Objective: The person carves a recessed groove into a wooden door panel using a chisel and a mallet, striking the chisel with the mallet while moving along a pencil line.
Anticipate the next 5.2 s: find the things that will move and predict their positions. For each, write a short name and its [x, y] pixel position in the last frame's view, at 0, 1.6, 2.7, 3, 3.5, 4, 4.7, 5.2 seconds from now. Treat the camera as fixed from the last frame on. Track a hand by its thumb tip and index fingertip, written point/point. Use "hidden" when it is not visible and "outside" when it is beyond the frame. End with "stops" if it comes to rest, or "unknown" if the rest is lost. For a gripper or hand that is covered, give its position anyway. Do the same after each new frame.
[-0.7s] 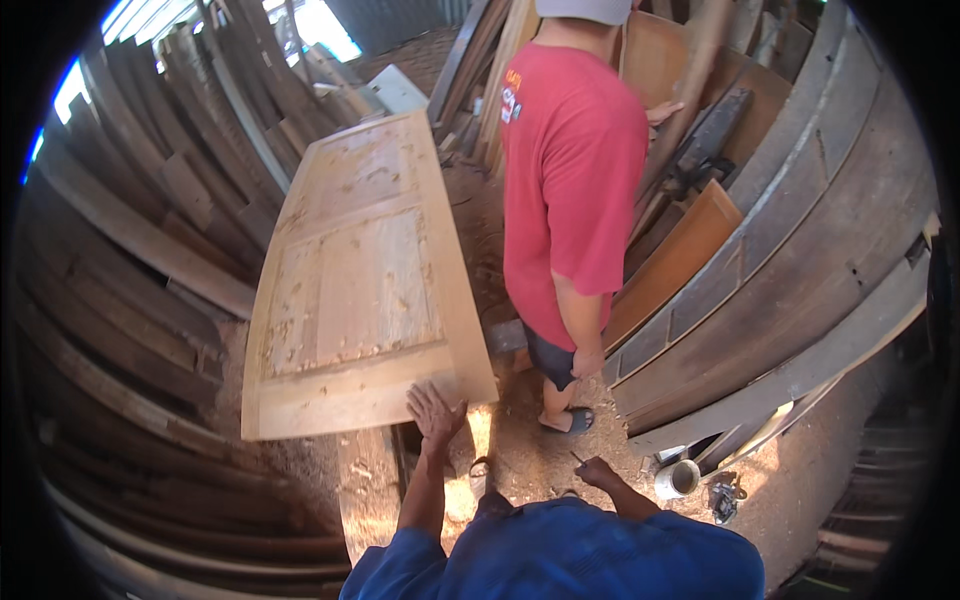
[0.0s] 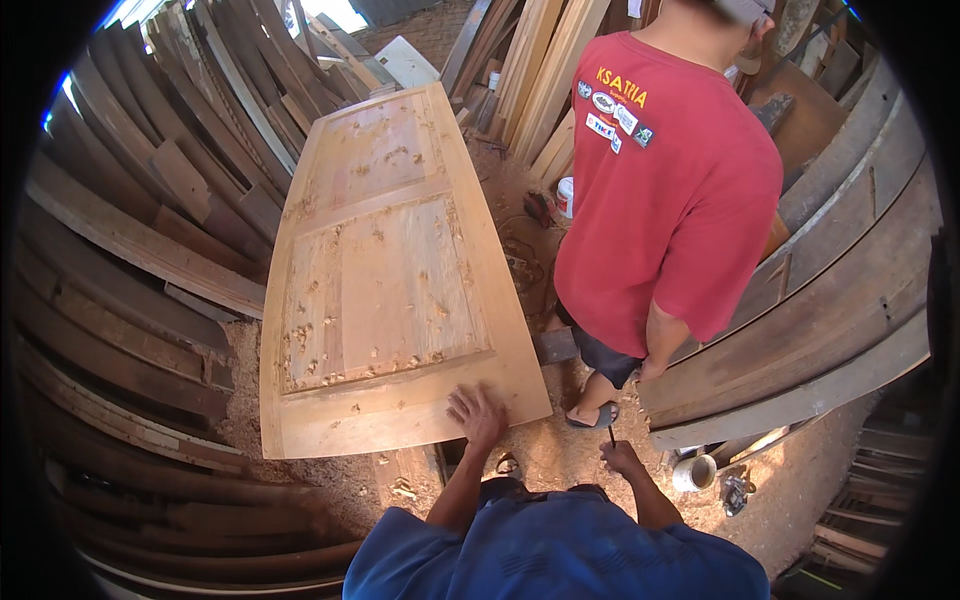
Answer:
dark pencil: [612, 438] [568, 447] [611, 567] [619, 591] outside [714, 581] [667, 529] [637, 514]
left hand: [504, 404]/[476, 387] [514, 429]/[521, 422] [546, 469]/[544, 474] [599, 518]/[594, 517] [645, 524]/[636, 523] [610, 560]/[600, 558] [551, 522]/[527, 515] [520, 422]/[493, 401]
right hand: [602, 445]/[602, 456] [560, 460]/[570, 462] [580, 570]/[579, 566] outside [633, 599]/outside [696, 588]/[698, 592] [663, 538]/[664, 542] [634, 522]/[635, 526]

